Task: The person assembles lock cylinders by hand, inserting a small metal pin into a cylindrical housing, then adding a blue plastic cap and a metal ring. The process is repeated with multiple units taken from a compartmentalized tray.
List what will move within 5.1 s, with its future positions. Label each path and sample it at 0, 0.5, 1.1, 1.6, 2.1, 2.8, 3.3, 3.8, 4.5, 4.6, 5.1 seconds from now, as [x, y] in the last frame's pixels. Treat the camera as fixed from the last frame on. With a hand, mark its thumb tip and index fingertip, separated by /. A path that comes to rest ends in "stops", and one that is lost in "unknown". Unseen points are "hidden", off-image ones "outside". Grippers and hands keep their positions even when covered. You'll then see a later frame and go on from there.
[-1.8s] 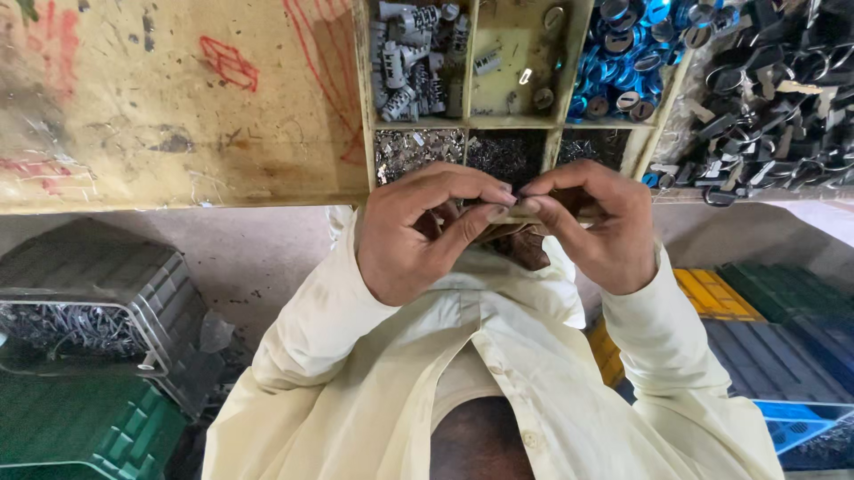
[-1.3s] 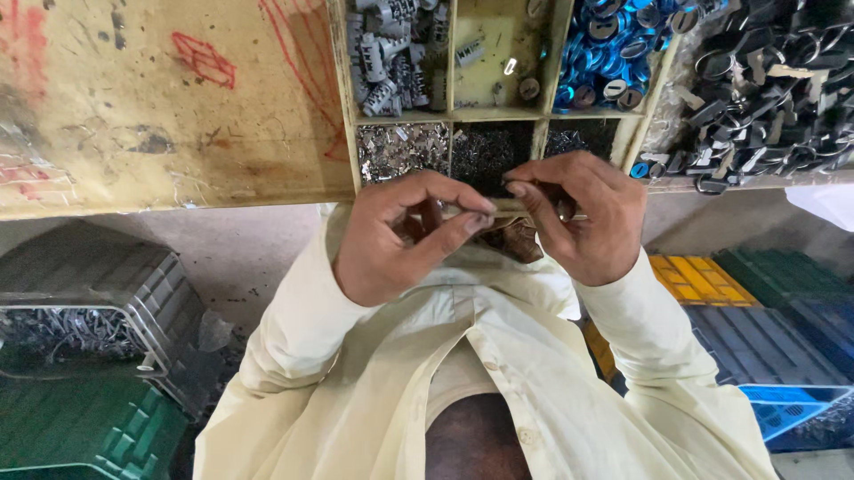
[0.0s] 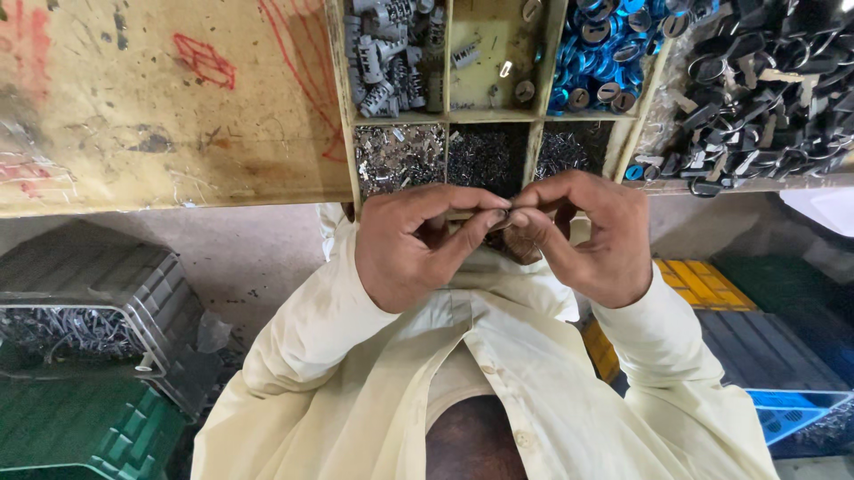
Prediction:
small metal lock piece: [508, 213] [501, 226] [507, 234] [523, 224] [554, 211] [502, 246] [394, 223] [334, 209] [467, 221] [474, 221] [468, 215]
left hand: [486, 223]/[490, 202] [488, 233]/[486, 225] [498, 244]/[508, 227] [511, 231]/[516, 216] [539, 210]/[556, 203] [490, 252]/[500, 241] [381, 228]/[405, 213] [321, 217]/[318, 197] [460, 234]/[448, 217] [467, 240]/[452, 223] [467, 227]/[448, 216]
right hand: [516, 210]/[525, 204] [558, 182]/[568, 173] [562, 183]/[569, 170] [571, 182]/[578, 174] [560, 220]/[582, 216] [513, 259]/[511, 243] [448, 281]/[420, 242] [336, 115]/[337, 90] [498, 231]/[503, 209] [505, 224]/[507, 208] [507, 229]/[496, 211]

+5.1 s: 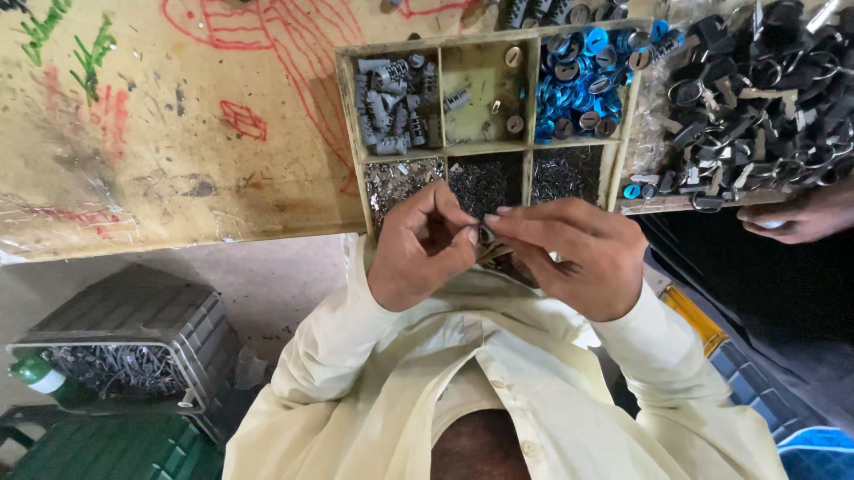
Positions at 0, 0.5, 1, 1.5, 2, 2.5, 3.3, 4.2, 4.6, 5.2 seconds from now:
grey lock cylinder: [486, 236] [482, 234] [518, 256] [512, 243] [490, 213] [505, 296] [493, 246] [667, 110] stops
blue cap: hidden hidden hidden hidden [504, 216] [515, 302] [509, 247] [675, 121] stops
black-headed keys on a ring: hidden hidden hidden hidden hidden hidden [571, 245] [685, 133] stops
left hand: [478, 240]/[460, 230] [472, 237]/[450, 230] [506, 275]/[504, 249] [502, 265]/[517, 235] [494, 242]/[507, 217] [517, 314]/[530, 286] [503, 262]/[517, 232] [412, 216]/[407, 207] [401, 229]/[397, 213] [404, 216]/[415, 201]
right hand: [514, 240]/[501, 222] [501, 233]/[498, 217] [504, 256]/[533, 255] [605, 142]/[624, 135] [537, 233]/[544, 219] [539, 296]/[535, 288] [575, 247]/[591, 233] [605, 159]/[607, 156] [465, 214]/[462, 199] [499, 211]/[503, 203]

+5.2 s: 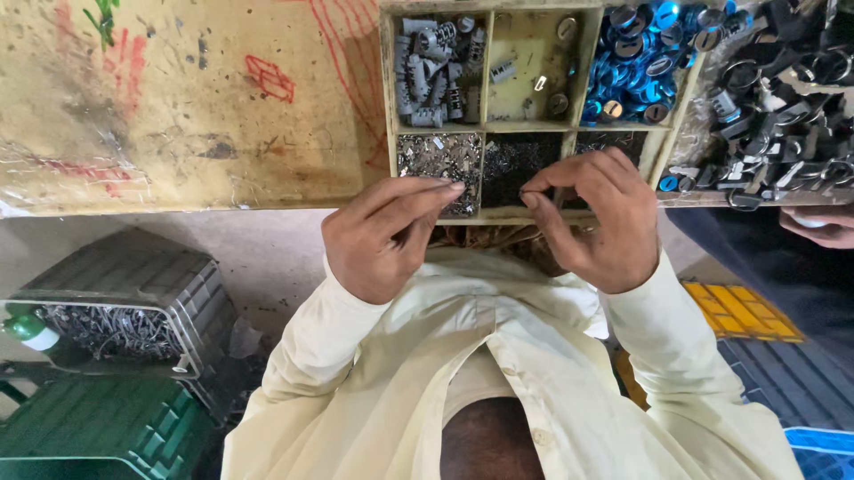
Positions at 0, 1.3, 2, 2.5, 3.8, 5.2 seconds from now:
small metal lock piece: [459, 189] [531, 229] [533, 220] [532, 218] [534, 216] [529, 211]
left hand: [439, 197]/[454, 181] [514, 234]/[521, 218] [515, 226]/[523, 212] [513, 226]/[523, 211] [515, 228]/[523, 214] [515, 224]/[515, 210]
right hand: [536, 198]/[543, 189] [548, 234]/[545, 229] [553, 224]/[548, 222] [554, 223]/[549, 222] [547, 220]/[550, 215] [546, 221]/[547, 209]

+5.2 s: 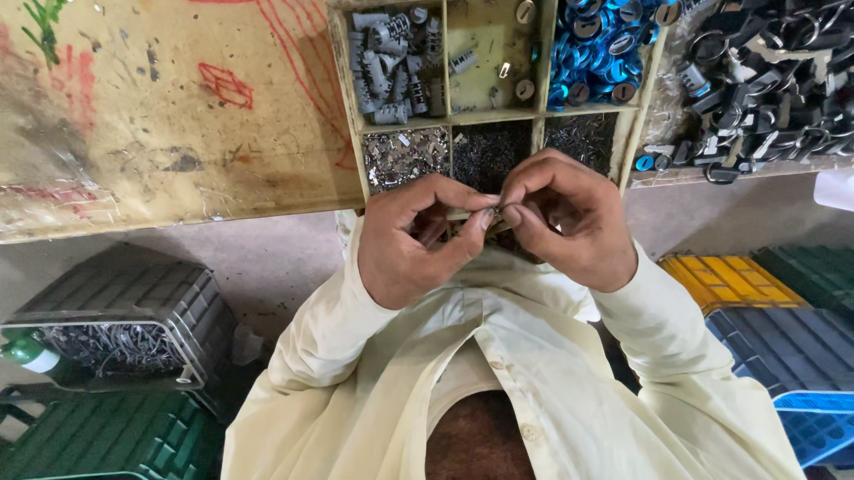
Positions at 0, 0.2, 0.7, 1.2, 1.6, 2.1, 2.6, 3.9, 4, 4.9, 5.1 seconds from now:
grey lock cylinder: hidden hidden hidden hidden hidden hidden hidden [495, 222] [493, 220] [505, 262] [480, 211]
small metal lock piece: [496, 209] [498, 208] [482, 206] [495, 211] [541, 220] [511, 213] [413, 245] [485, 216] [484, 214] hidden hidden
left hand: [482, 224]/[481, 210] [485, 222]/[492, 204] [476, 221]/[470, 205] [482, 219]/[492, 207] [525, 231]/[529, 215] [500, 223]/[503, 208] [406, 259]/[408, 241] [485, 234]/[464, 216] [487, 233]/[466, 214] [491, 279]/[498, 248] [478, 240]/[482, 216]
right hand: [515, 218]/[515, 205] [510, 215]/[514, 201] [514, 188]/[524, 175] [575, 174]/[580, 173] [553, 222]/[576, 221] [519, 224]/[539, 216] [434, 260]/[425, 242] [519, 231]/[513, 213] [521, 228]/[510, 210] [503, 282]/[534, 270] [579, 145]/[593, 132]

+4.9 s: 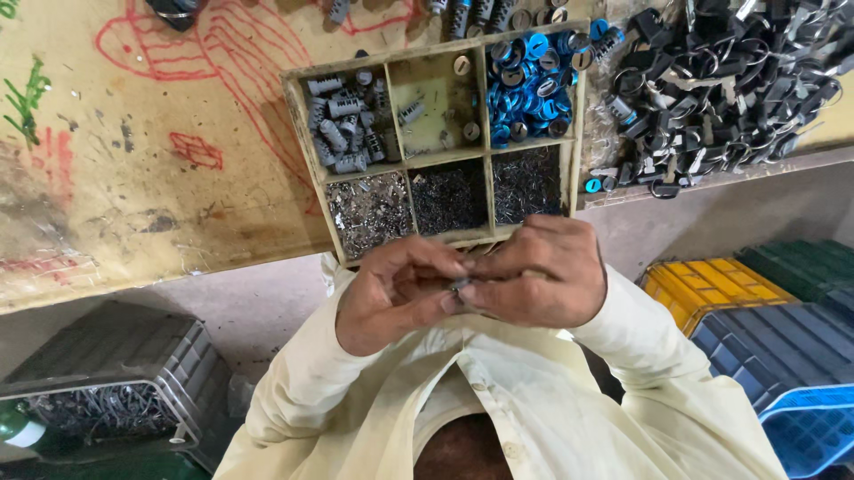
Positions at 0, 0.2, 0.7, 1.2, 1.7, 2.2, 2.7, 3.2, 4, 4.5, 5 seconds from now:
grey lock cylinder: [621, 109] [621, 109] [621, 109] [621, 109] [621, 109] [464, 203] [387, 225] hidden hidden hidden hidden
blue cap: [628, 119] [628, 119] [628, 119] [628, 119] [628, 119] [485, 225] [400, 232] hidden hidden hidden hidden
black-headed keys on a ring: [639, 129] [639, 129] [639, 129] [639, 129] [639, 129] [522, 237] [430, 255] hidden hidden hidden hidden
grey lock cylinder: [459, 287] [434, 243] [497, 253] [467, 250] [469, 280] [482, 265] [400, 280] hidden hidden hidden hidden
blue cap: hidden hidden [515, 231] [477, 249] [478, 284] [498, 267] [412, 281] hidden hidden hidden hidden
small metal lock piece: hidden hidden hidden hidden hidden hidden hidden hidden [408, 249] [408, 241] [450, 248]
left hand: [450, 304]/[453, 275] [436, 269]/[436, 247] [488, 271]/[501, 236] [465, 262]/[464, 231] [478, 301]/[481, 267] [485, 285]/[497, 253] [402, 291]/[379, 272] [375, 248]/[364, 236] [397, 261]/[391, 249] [395, 252]/[384, 235] [432, 261]/[441, 244]
right hand: [459, 306]/[480, 292] [512, 177]/[519, 166] [507, 233]/[536, 218] [501, 255]/[498, 243] [684, 143]/[677, 116] [539, 255]/[572, 222] [431, 295]/[436, 262] [431, 229]/[427, 209] [437, 241]/[443, 226] [450, 251]/[458, 236] [466, 251]/[469, 247]

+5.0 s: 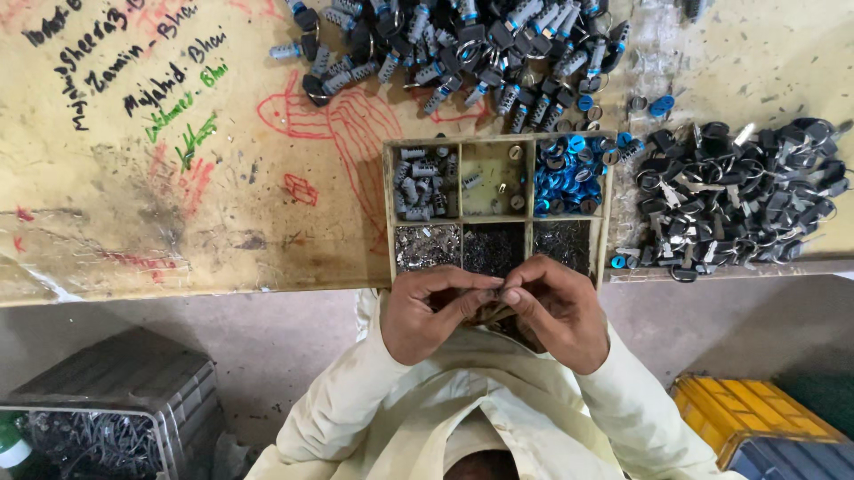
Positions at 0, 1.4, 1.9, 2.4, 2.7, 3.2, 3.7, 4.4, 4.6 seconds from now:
small metal lock piece: [499, 291] [496, 289] [514, 277] [521, 282] [531, 284] [498, 281] [411, 290] [487, 295] [492, 298]
left hand: [485, 297]/[494, 285] [487, 292]/[495, 286] [498, 279]/[516, 276] [511, 288]/[519, 283] [515, 286]/[529, 289] [490, 286]/[498, 285] [404, 295]/[407, 287] [475, 302]/[472, 293] [485, 310]/[474, 303]
right hand: [511, 296]/[514, 294] [557, 264]/[563, 259] [524, 289]/[539, 281] [574, 275]/[585, 265] [536, 292]/[555, 287] [506, 290]/[518, 287] [426, 284]/[413, 265] [509, 313]/[520, 295] [509, 311]/[515, 293]

